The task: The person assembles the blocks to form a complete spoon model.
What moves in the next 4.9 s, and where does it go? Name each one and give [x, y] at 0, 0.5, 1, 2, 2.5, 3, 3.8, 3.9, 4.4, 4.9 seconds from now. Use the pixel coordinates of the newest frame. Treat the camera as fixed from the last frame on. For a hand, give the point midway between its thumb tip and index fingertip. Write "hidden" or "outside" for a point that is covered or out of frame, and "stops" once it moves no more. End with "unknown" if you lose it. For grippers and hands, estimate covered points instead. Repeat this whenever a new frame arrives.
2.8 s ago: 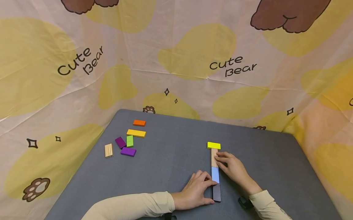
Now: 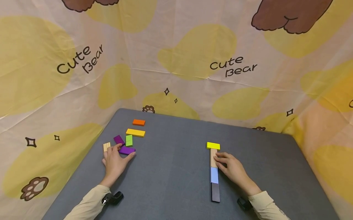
long golden-yellow block: [136, 133] [136, 133] [136, 133] [136, 133] [135, 132] [143, 128] [180, 130] [186, 131] [206, 135] [212, 139]
left hand: [125, 149] [122, 134] [125, 130] [126, 131] [126, 132] [133, 129] [171, 130] [177, 131] [197, 134] [204, 137]

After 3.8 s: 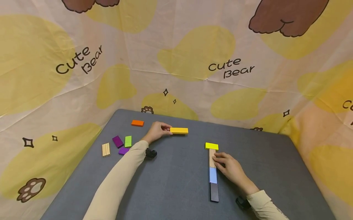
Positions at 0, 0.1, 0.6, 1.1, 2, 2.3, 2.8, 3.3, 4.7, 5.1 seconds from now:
long golden-yellow block: [179, 131] [184, 131] [204, 135] [211, 139] stops
left hand: [170, 131] [175, 131] [196, 135] [203, 138] [203, 139] [203, 140] [203, 141] [195, 142] [126, 151] [125, 152]

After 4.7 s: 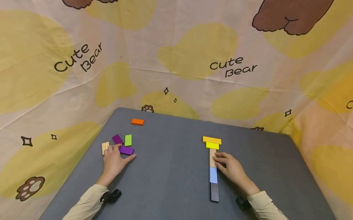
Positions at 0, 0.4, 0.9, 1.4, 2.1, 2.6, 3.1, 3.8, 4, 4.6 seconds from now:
bright violet block: [127, 150] [127, 150] [132, 148] [157, 146] [183, 139] [190, 134] [198, 131] [202, 130] stops
left hand: [125, 150] [125, 151] [132, 148] [156, 146] [182, 140] [189, 134] [195, 131] [199, 130] stops

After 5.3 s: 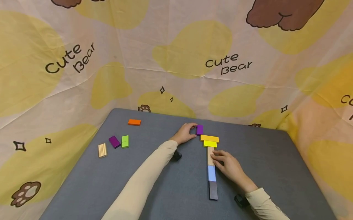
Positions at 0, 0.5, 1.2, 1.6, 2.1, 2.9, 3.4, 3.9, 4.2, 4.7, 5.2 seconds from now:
dark purple block: [115, 142] [115, 142] [115, 142] [115, 142] [115, 142] [114, 142] [114, 138] [127, 132] [138, 131] [159, 133] [180, 133]
left hand: [195, 130] [180, 132] [153, 146] [134, 144] [114, 141] [113, 143] [113, 139] [124, 133] [136, 133] [157, 133] [178, 133]

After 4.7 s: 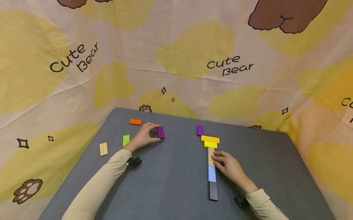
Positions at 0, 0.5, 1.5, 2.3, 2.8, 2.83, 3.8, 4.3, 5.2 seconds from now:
dark purple block: [161, 133] [181, 133] [214, 130] [219, 131] stops
left hand: [158, 133] [179, 133] [212, 130] [217, 132] stops

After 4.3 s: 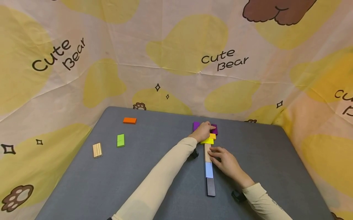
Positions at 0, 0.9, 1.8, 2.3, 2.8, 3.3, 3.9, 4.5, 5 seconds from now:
orange block: [130, 120] [130, 120] [130, 120] [130, 120] [130, 120] [130, 120] [130, 120] [130, 120] [146, 118]
left hand: [211, 129] [212, 130] [201, 119] [154, 113] [124, 118] [123, 120] [123, 120] [123, 120] [140, 118]

